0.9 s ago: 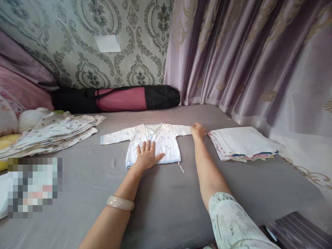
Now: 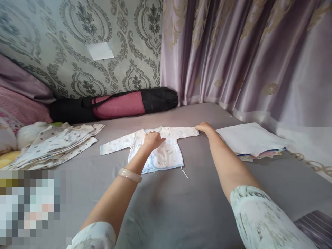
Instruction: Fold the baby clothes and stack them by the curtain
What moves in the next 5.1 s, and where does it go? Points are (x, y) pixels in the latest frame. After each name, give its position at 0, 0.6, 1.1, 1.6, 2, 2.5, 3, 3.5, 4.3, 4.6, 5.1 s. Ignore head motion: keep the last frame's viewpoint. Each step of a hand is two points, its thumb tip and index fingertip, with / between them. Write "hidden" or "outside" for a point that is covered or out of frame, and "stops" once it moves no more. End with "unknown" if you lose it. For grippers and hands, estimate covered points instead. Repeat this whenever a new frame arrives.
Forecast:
left hand: (165, 139)/(160, 141) (176, 137)/(172, 131) (177, 138)/(173, 129) (172, 138)/(170, 128) (149, 140)/(147, 133) (148, 142)/(148, 137) (147, 142)/(147, 136) (147, 142)/(147, 136) (148, 142)/(147, 136) (127, 136)/(127, 133) (109, 145)/(105, 144)
right hand: (197, 130)/(197, 130) (196, 127)/(196, 128) (187, 115)/(184, 116) (174, 119)/(169, 119) (161, 124)/(162, 126) (150, 136)/(152, 130) (149, 138)/(149, 133) (157, 136)/(159, 130) (156, 134)/(158, 128) (153, 137)/(155, 131) (134, 139)/(133, 136)

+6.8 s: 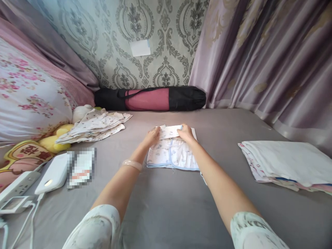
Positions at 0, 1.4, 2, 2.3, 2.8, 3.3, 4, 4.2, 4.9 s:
white baby shirt with blue trim: (172, 147) (174, 147) (174, 148) (174, 148) (174, 148) (174, 148) (175, 149) (175, 149) (176, 155)
left hand: (158, 133)/(161, 129) (172, 135)/(172, 129) (171, 135)/(168, 129) (170, 134)/(167, 129) (164, 134)/(161, 129) (155, 138)/(152, 136) (151, 169)/(155, 158) (148, 165)/(154, 158) (151, 170)/(160, 169)
right hand: (178, 130)/(178, 126) (176, 135)/(175, 129) (178, 134)/(178, 129) (179, 134)/(180, 129) (185, 133)/(188, 128) (197, 139)/(197, 134) (201, 174)/(194, 161) (199, 167)/(195, 163) (208, 176)/(192, 171)

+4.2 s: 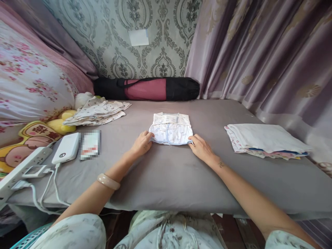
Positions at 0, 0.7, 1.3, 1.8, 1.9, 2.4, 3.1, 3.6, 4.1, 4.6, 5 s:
white baby shirt with blue trim: (171, 129) (172, 134) (173, 142) (174, 134) stops
left hand: (148, 143)/(154, 138) (151, 145)/(159, 145) (150, 152)/(158, 148) (155, 130)/(160, 127) (155, 129)/(160, 127) (154, 126)/(154, 125) (165, 127)/(164, 122) (170, 134)/(170, 128) (162, 134)/(160, 127) (160, 134)/(156, 127) (165, 132)/(162, 124)
right hand: (191, 144)/(188, 141) (198, 149)/(185, 147) (203, 155)/(189, 153) (194, 132)/(185, 128) (193, 131)/(185, 128) (193, 128)/(193, 124) (185, 126)/(183, 120) (173, 135)/(170, 128) (178, 134)/(178, 127) (187, 134)/(189, 127) (184, 132)/(185, 125)

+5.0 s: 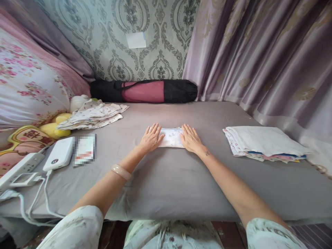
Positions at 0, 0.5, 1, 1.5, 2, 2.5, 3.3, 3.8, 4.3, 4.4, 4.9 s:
left hand: (162, 135)/(159, 128) (162, 137)/(159, 130) (167, 136)/(166, 130) (167, 137)/(165, 131) (162, 135)/(160, 129) (158, 134)/(158, 129) (148, 133)/(150, 130) (148, 134)/(150, 129) (145, 131)/(149, 129) stops
right hand: (181, 135)/(183, 128) (181, 137)/(183, 130) (176, 136)/(177, 130) (176, 137)/(177, 130) (166, 136)/(167, 130) (166, 136)/(166, 130) (159, 137)/(161, 130) (152, 136)/(154, 129) (151, 136)/(153, 129) (148, 136)/(150, 128) (146, 137)/(148, 129)

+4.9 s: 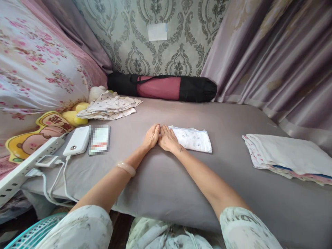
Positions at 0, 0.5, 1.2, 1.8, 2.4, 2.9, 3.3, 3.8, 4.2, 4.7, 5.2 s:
white baby shirt with blue trim: (185, 139) (185, 139) (185, 139) (185, 139) (185, 139) (185, 139) (185, 139) (184, 139) (185, 137) (190, 118) (184, 132)
left hand: (158, 126)/(161, 126) (170, 139)/(172, 132) (169, 139)/(172, 132) (170, 140)/(171, 132) (169, 139)/(170, 131) (170, 133)/(170, 133) (167, 129)/(169, 127) (166, 130)/(167, 128) (168, 127)/(169, 124) (168, 109)/(170, 107) (161, 135)/(167, 134)
right hand: (159, 134)/(161, 126) (179, 136)/(178, 129) (186, 135)/(188, 128) unknown

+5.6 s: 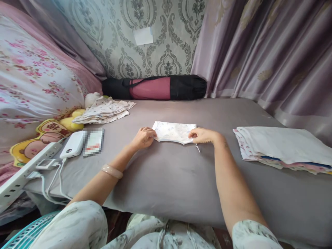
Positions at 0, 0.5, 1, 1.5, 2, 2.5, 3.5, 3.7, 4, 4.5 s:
left hand: (151, 138)/(157, 137) (172, 130)/(173, 123) (172, 131)/(173, 125) (173, 129)/(173, 124) (173, 130)/(173, 125) (168, 130)/(167, 124) (157, 131)/(158, 125) stops
right hand: (195, 141)/(188, 139) (175, 130)/(175, 122) (175, 131)/(175, 125) (178, 129)/(179, 123) (177, 131)/(178, 125) (181, 129)/(185, 124) stops

